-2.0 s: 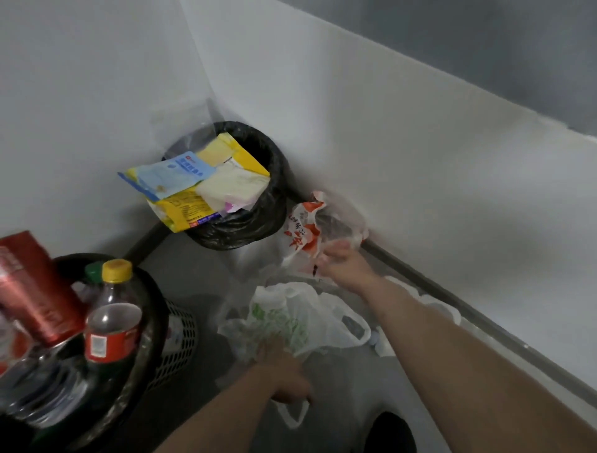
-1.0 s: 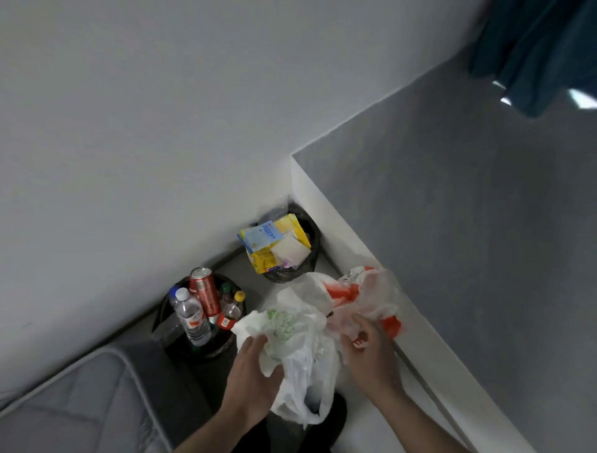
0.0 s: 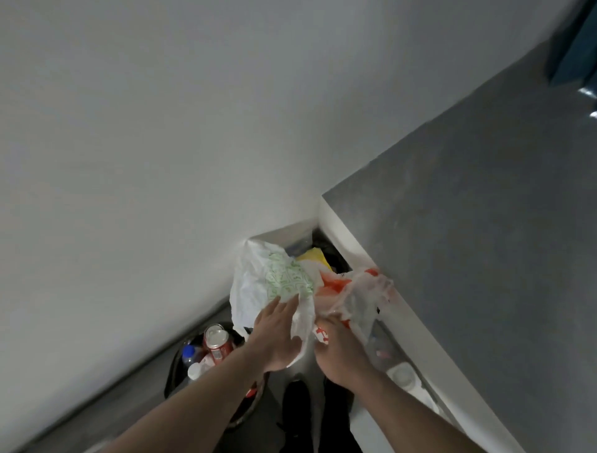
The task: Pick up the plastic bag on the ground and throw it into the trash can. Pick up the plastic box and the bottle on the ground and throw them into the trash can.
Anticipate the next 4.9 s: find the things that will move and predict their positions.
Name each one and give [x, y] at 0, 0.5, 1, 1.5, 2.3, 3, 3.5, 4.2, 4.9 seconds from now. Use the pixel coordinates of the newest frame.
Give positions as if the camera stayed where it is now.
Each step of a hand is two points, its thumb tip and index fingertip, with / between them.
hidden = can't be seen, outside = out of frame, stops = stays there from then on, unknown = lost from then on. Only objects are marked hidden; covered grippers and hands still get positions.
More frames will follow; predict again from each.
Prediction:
white plastic bag with green print: [269, 285] [279, 270] [284, 282] [294, 267] [297, 300] [283, 289] stops
plastic bag with red print: [353, 294] [327, 264] [314, 271] [326, 265] [319, 265] [324, 265] stops
left hand: [303, 333]/[296, 288] [309, 302]/[312, 274] [302, 302]/[301, 298] [298, 292]/[307, 281] [296, 294]/[297, 281] [317, 352]/[330, 327] outside outside [400, 439]/[399, 424]
right hand: [313, 341]/[306, 320] [313, 303]/[312, 305] [310, 304]/[310, 303] [322, 308]/[321, 305] [317, 295]/[316, 269] [377, 419]/[395, 377] outside outside outside

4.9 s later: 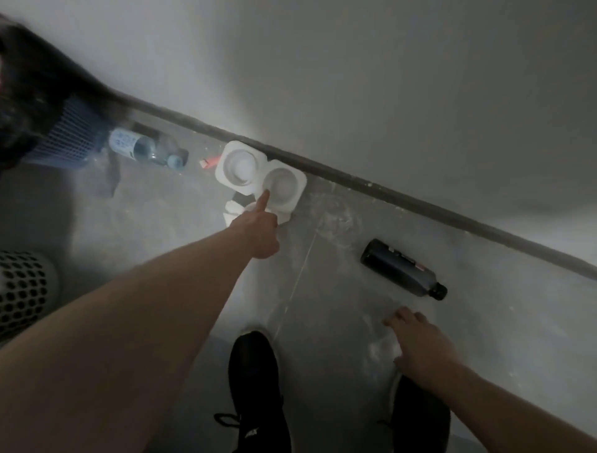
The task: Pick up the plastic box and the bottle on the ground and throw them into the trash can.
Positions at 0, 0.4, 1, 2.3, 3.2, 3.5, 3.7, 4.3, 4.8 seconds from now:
white two-cup plastic box: [261, 177] [264, 216] [237, 228] hidden hidden hidden outside outside outside
dark bottle with black cap: [403, 269] [403, 269] [389, 270] hidden hidden hidden outside outside outside
frosted zip bag: [384, 353] [415, 352] [378, 304] hidden hidden hidden outside outside outside
left hand: [272, 243]/[273, 231] [271, 264]/[280, 243] [260, 264]/[267, 256] unknown
right hand: [395, 356]/[383, 321] [408, 321]/[415, 321] [384, 294]/[404, 276] unknown

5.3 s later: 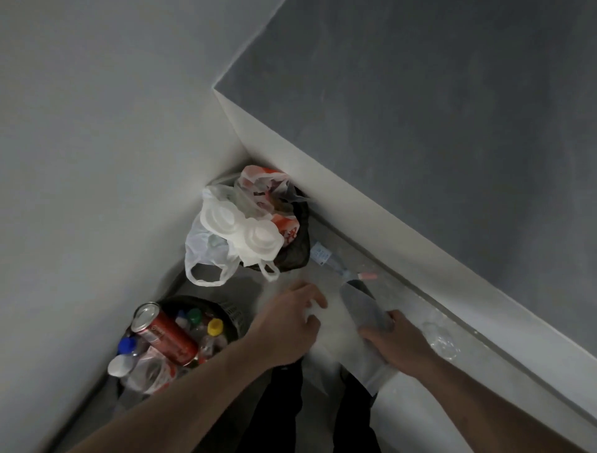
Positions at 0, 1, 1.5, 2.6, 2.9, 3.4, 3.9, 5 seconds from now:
dark bottle with black cap: [364, 306] [391, 320] [348, 345] [217, 371] [208, 377] [220, 369] [207, 356] [153, 382]
frosted zip bag: [359, 336] [384, 344] [347, 386] [222, 388] [217, 389] [226, 380] [221, 366] [184, 331]
clear water bottle with pale blue label: [328, 259] [327, 279] [198, 442] [88, 419] [82, 447] [31, 446] [99, 386] [113, 377]
left hand: [312, 317]/[324, 308] [341, 318]/[340, 300] outside [75, 426]/[74, 425] [68, 452]/outside outside [31, 436]/[47, 433] [76, 428]/[74, 404]
right hand: [359, 330]/[375, 321] [385, 336]/[402, 330] [343, 428]/[364, 381] [174, 396]/[181, 385] [170, 395]/[164, 387] [184, 390]/[184, 378] [164, 384]/[177, 348] [129, 351]/[134, 349]

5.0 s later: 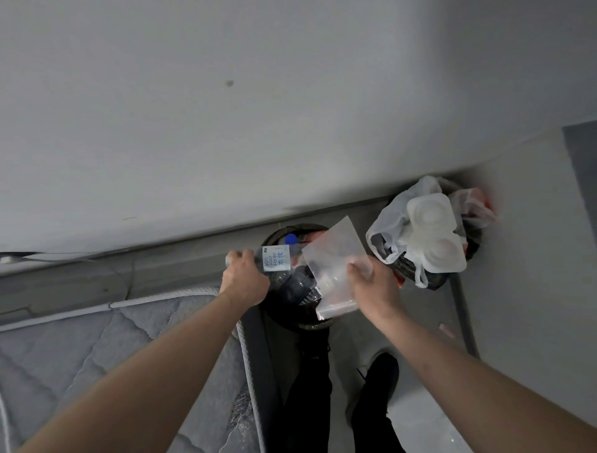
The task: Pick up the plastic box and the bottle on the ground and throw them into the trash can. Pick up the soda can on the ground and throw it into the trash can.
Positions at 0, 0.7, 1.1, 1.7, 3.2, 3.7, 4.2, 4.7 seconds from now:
frosted zip bag: [336, 266] [395, 324] [401, 327] [416, 344] [469, 221] stops
clear water bottle with pale blue label: [275, 258] [278, 252] [282, 251] [279, 249] [274, 242] stops
tall red soda can: [396, 277] [396, 277] [396, 277] [396, 277] [396, 277] [389, 273] [407, 359] [309, 351]
left hand: [255, 277]/[251, 257] [275, 270]/[286, 237] [289, 269]/[297, 239] [287, 270]/[299, 234] [405, 347]/[405, 329] [394, 298]/[396, 275] [403, 382]/[419, 366] [282, 384]/[307, 373]
right hand: [349, 264]/[348, 264] [413, 326]/[411, 336] [422, 329]/[418, 335] [439, 346]/[435, 355] [462, 332]/[466, 313] [424, 329]/[428, 315] [463, 409]/[453, 383] [409, 415]/[406, 393]

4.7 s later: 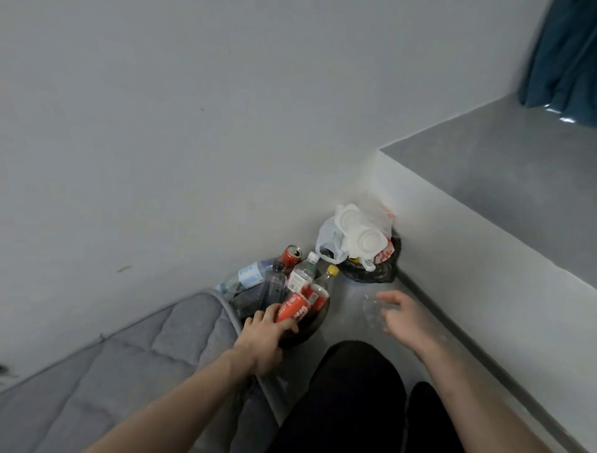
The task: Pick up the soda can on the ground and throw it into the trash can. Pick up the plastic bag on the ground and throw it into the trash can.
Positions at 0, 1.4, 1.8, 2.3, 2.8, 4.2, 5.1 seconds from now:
tall red soda can: [293, 309] [298, 322] [298, 322] [286, 329] stops
left hand: [279, 351]/[298, 330] [293, 341]/[296, 337] [294, 341]/[298, 339] [302, 297]/[319, 298] [502, 399]/[524, 397] outside [412, 329]/[407, 319]
right hand: [387, 312]/[376, 299] [378, 318]/[364, 307] [383, 320]/[368, 310] [427, 350]/[412, 324] outside/[528, 439] unknown

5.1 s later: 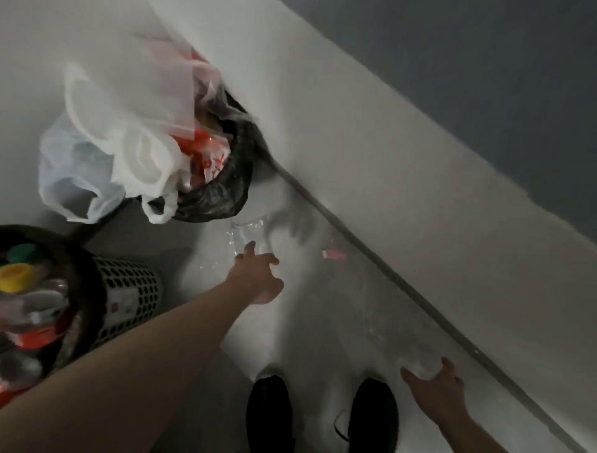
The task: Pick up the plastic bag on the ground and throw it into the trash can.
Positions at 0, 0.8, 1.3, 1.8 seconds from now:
small clear plastic bag: [249, 236] [239, 272] outside [48, 51]
crumpled clear plastic wrapper: [420, 357] [325, 281] [184, 67] [167, 55]
small pink wrapper: [334, 254] [333, 273] hidden hidden
left hand: [278, 280]/[278, 258] [264, 316]/[255, 278] outside [70, 74]/[81, 43]
right hand: [400, 367]/[446, 364] [330, 274]/[331, 277] outside/[168, 5] [118, 38]/[140, 37]

